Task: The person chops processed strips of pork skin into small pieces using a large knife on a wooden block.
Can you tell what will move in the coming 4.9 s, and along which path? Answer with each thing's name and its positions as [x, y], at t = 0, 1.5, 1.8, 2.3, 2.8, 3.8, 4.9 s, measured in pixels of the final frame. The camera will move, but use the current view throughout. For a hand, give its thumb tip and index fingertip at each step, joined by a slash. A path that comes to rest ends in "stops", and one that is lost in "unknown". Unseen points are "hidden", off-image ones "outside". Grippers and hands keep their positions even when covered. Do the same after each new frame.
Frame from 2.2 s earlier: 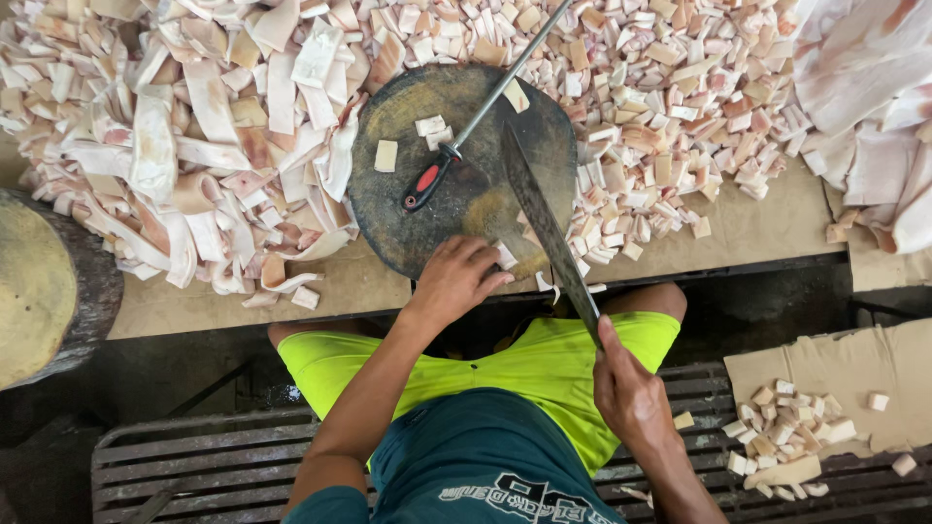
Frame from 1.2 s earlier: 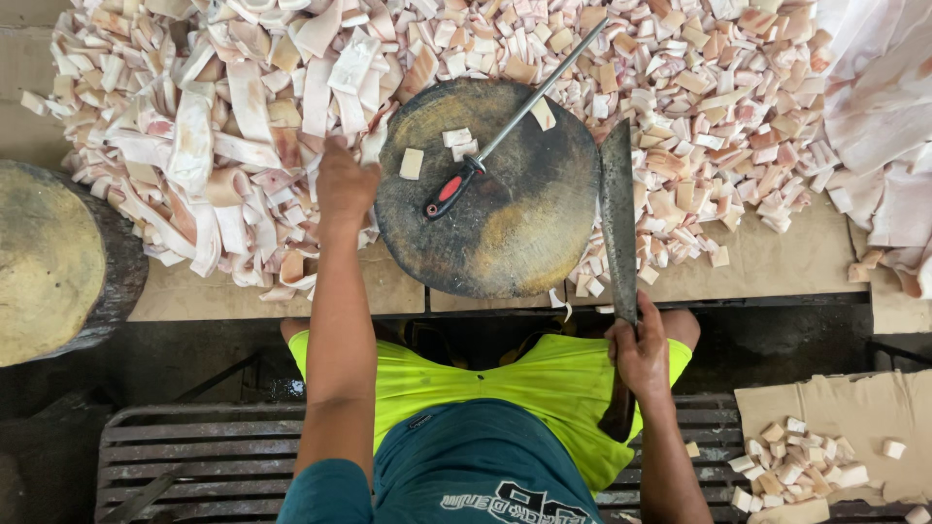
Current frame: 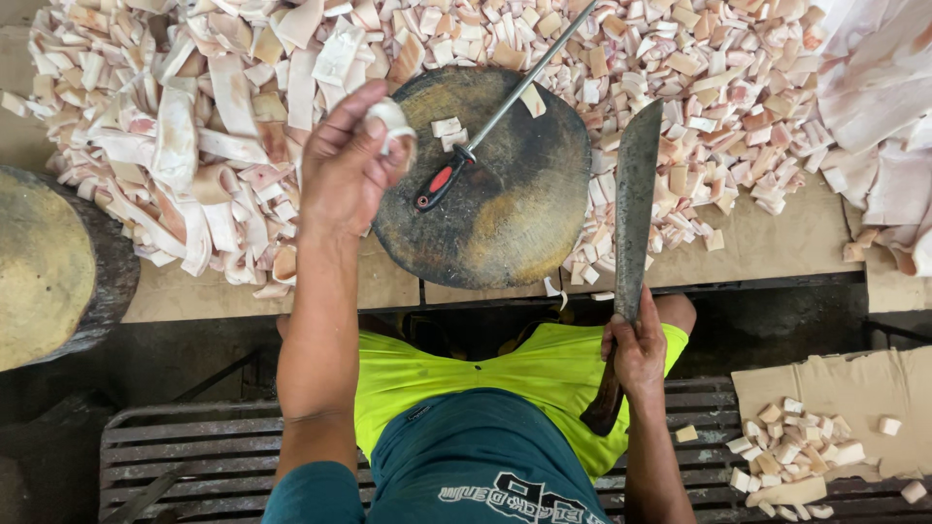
large machete knife: [631, 255] [584, 251] [585, 255] [482, 265] [477, 260] [461, 260] [434, 252]
curled white and pink pork skin strip: [390, 124] [454, 192] stops
tan pork skin strip with red streaks: hidden [385, 172] [383, 173] [383, 173] [388, 189] [398, 199] [425, 178]
red and white pork skin strip: hidden [466, 238] [467, 252] [402, 282] [324, 254] [350, 234] [368, 229]
left hand: [381, 119]/[381, 85] [448, 226]/[425, 180] [446, 242]/[459, 236] [412, 270]/[413, 275] [347, 242]/[351, 251] [384, 250]/[385, 249] [405, 245]/[402, 241]
right hand: [616, 319]/[637, 279] [589, 324]/[606, 283] [590, 328]/[606, 288] [551, 343]/[541, 298] [556, 349]/[536, 298] [528, 328]/[516, 284] [506, 329]/[488, 284]

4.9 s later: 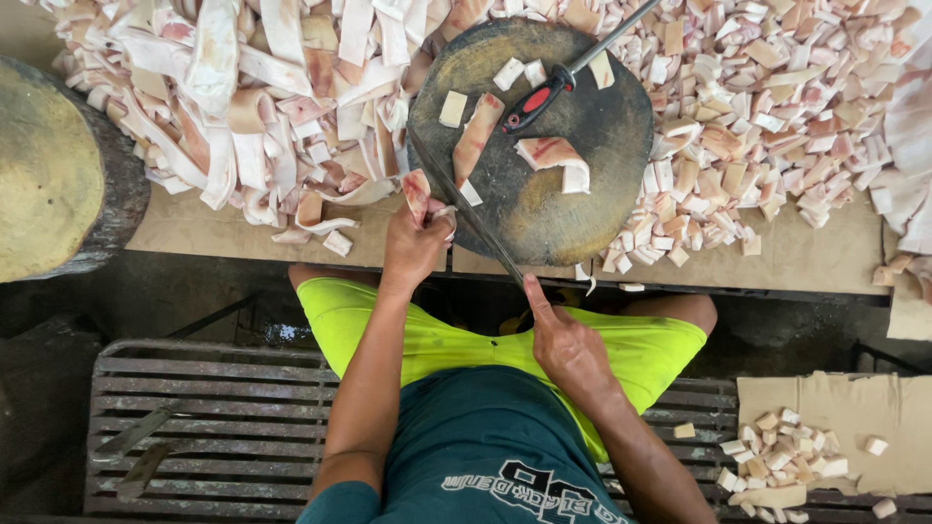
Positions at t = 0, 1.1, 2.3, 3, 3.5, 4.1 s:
large machete knife: [481, 230] [645, 262] [683, 217] [613, 238] [615, 230] [609, 246]
curled white and pink pork skin strip: [558, 156] [620, 211] [633, 225] [616, 229] [603, 231] [609, 221]
red and white pork skin strip: [418, 195] [427, 142] stops
left hand: [449, 217]/[446, 213] [584, 216]/[591, 205] [565, 238]/[567, 222] [561, 234]/[554, 231] [558, 231]/[549, 229] [560, 243]/[551, 236]
right hand: [541, 323]/[533, 274] [635, 343]/[661, 303] [670, 345]/[710, 327] [636, 352]/[646, 313] [637, 358]/[649, 314] [635, 367]/[647, 324]

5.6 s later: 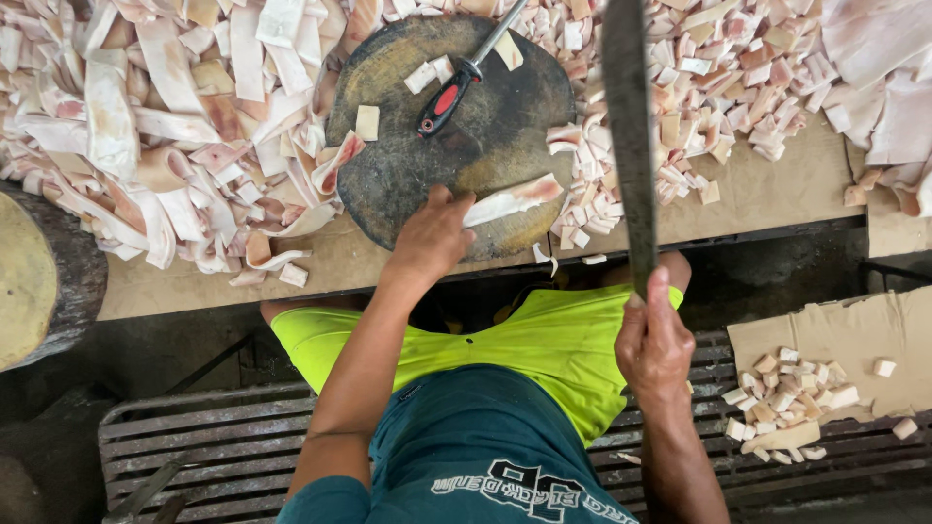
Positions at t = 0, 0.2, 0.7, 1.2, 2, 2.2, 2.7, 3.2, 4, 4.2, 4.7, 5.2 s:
large machete knife: [633, 160] [558, 202] [713, 176] [610, 172] [536, 214] [584, 186] [576, 193] [542, 222] [628, 165] [612, 192] [635, 191] [602, 215]
tan pork skin strip with red streaks: [511, 201] [507, 211] [512, 218] [506, 226] [510, 227] [507, 228] [501, 234] [505, 211] hidden hidden hidden hidden
red and white pork skin strip: [336, 160] [336, 160] [336, 160] [336, 160] [336, 160] [336, 160] [336, 160] [336, 160] [336, 160] [336, 160] [336, 160] [318, 140]
small rectangular pork skin piece: [367, 122] [367, 122] [367, 122] [367, 122] [367, 122] [367, 122] [367, 122] [367, 122] [373, 101] [399, 113] hidden hidden
left hand: [469, 237]/[469, 199] [466, 220]/[472, 200] [473, 230]/[480, 218] [471, 234]/[478, 221] [487, 232]/[483, 221] [489, 230]/[484, 224] [491, 231]/[487, 226] [481, 240]/[483, 229] [366, 120]/[357, 103] [398, 134]/[386, 111] [441, 81]/[387, 17] [332, 147]/[318, 129]
right hand: [633, 297]/[659, 267] [609, 306]/[618, 272] [669, 322]/[707, 301] [627, 307]/[644, 270] [591, 326]/[586, 285] [616, 326]/[628, 291] [614, 334]/[628, 299] [594, 344]/[594, 301] [648, 262]/[662, 225] [628, 283]/[643, 246] [632, 290]/[651, 252] [606, 298]/[623, 258]

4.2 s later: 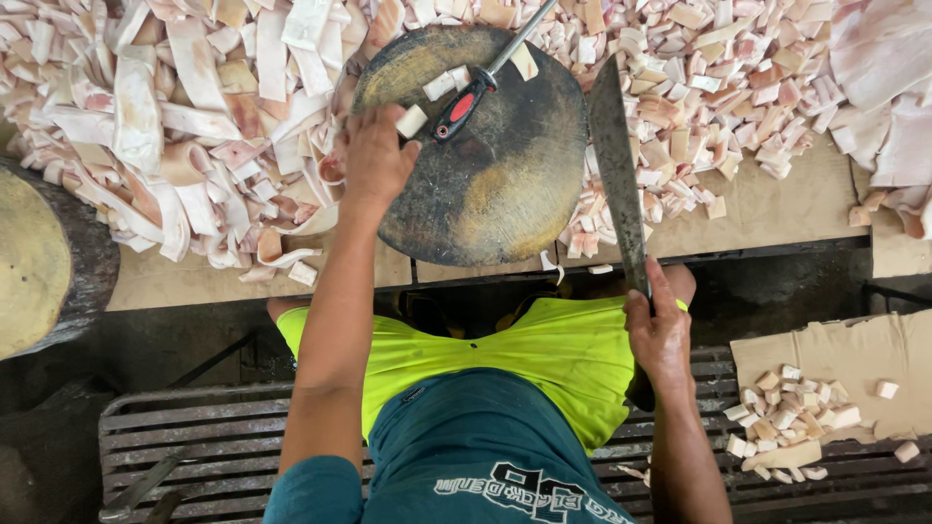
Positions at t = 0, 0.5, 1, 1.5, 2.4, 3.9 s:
large machete knife: [620, 204] [644, 204] [610, 226] [595, 227] [586, 200] [579, 202]
red and white pork skin strip: [329, 166] [329, 166] [333, 149] [523, 221] [522, 218] [509, 232]
left hand: [410, 142]/[398, 120] [453, 92]/[402, 29] [344, 154]/[331, 136] [509, 241]/[526, 203] [531, 232]/[529, 221] [491, 257]/[490, 236]
right hand: [636, 295]/[651, 258] [639, 301]/[659, 264] [613, 309]/[631, 269] [605, 315]/[624, 276] [608, 313]/[620, 274] [611, 336]/[620, 298]

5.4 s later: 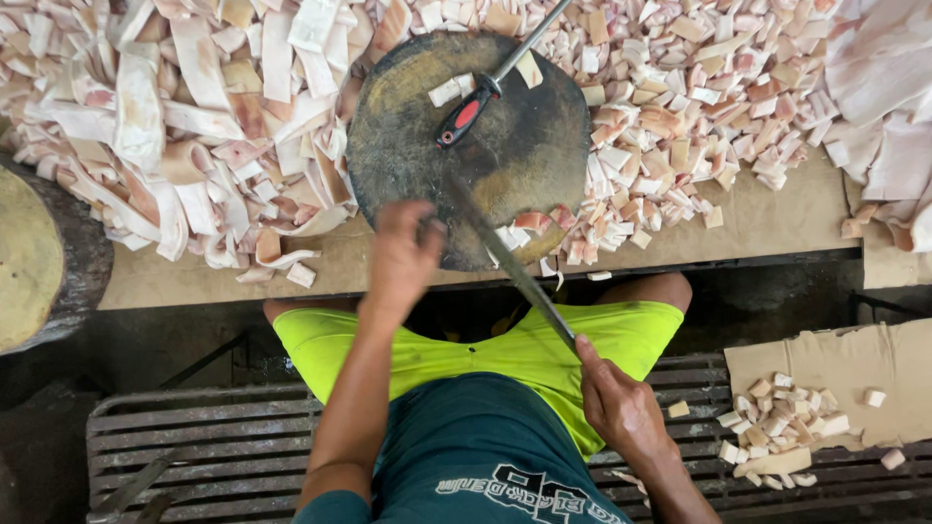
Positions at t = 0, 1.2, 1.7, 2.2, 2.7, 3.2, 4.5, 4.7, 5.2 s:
large machete knife: [517, 274] [608, 223] [544, 218] [538, 218] [530, 234] [538, 227] [629, 206] [624, 214] [633, 182]
short white pork skin strip: hidden [534, 223] [524, 229] [527, 222] [510, 234] [507, 235] hidden hidden hidden
long white pork skin strip: hidden hidden hidden hidden hidden hidden [406, 93] [507, 172] [505, 232]
left hand: [438, 224]/[428, 206] [506, 239]/[522, 214] [498, 260]/[501, 239] [494, 257]/[508, 239] [498, 260]/[503, 243] [501, 263]/[501, 245] [397, 105]/[397, 78] [459, 193]/[465, 169] [468, 270]/[461, 237]
right hand: [591, 373]/[592, 334] [611, 325]/[634, 285] [597, 326]/[600, 289] [593, 335]/[590, 291] [592, 344]/[590, 298] [596, 344]/[593, 299] [634, 304]/[652, 265] [629, 315]/[649, 278] [632, 326]/[655, 295]

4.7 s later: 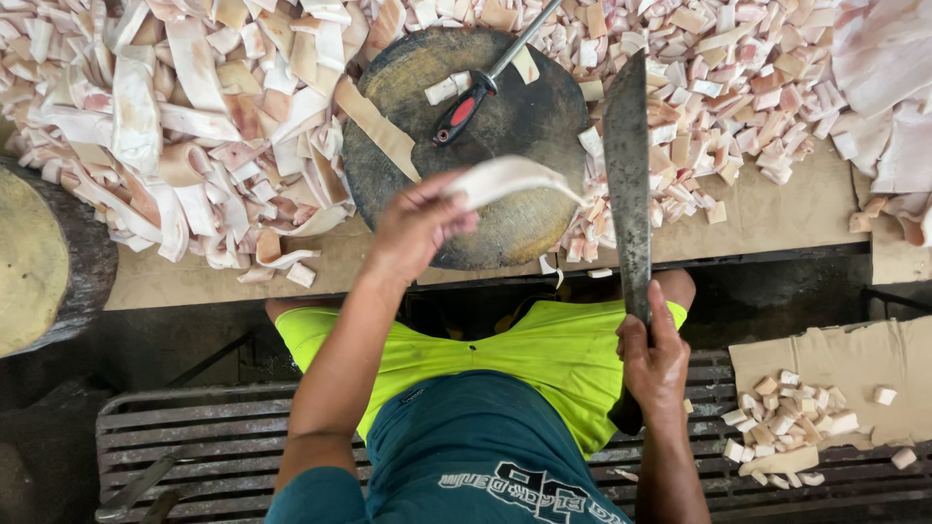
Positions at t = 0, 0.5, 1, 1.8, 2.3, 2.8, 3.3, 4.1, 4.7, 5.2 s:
large machete knife: [631, 218] [640, 187] [622, 195] [583, 207] [551, 222] [514, 241] [527, 245] [636, 205] [561, 220] [565, 216]
long white pork skin strip: [510, 176] [508, 236] [512, 243] [511, 242] [518, 233] [505, 239] [512, 206] hidden hidden hidden
pointed tan pork skin strip: [377, 128] [377, 128] [377, 128] [377, 128] [377, 128] [377, 128] [384, 135] [537, 181] [538, 230] [540, 227]
left hand: [460, 199]/[466, 174] [470, 276]/[463, 242] [471, 275]/[472, 247] [487, 268]/[481, 256] [501, 258]/[491, 253] [501, 268]/[487, 253] [337, 126]/[363, 75] [490, 226]/[500, 202] [505, 264]/[505, 248] [511, 254]/[509, 240]
right hand: [635, 322]/[655, 284] [638, 334]/[662, 304] [621, 337]/[641, 308] [610, 340]/[623, 306] [592, 340]/[599, 303] [581, 353]/[578, 310] [605, 338]/[596, 301] [638, 306]/[658, 267] [606, 335]/[606, 294] [613, 325]/[614, 288]

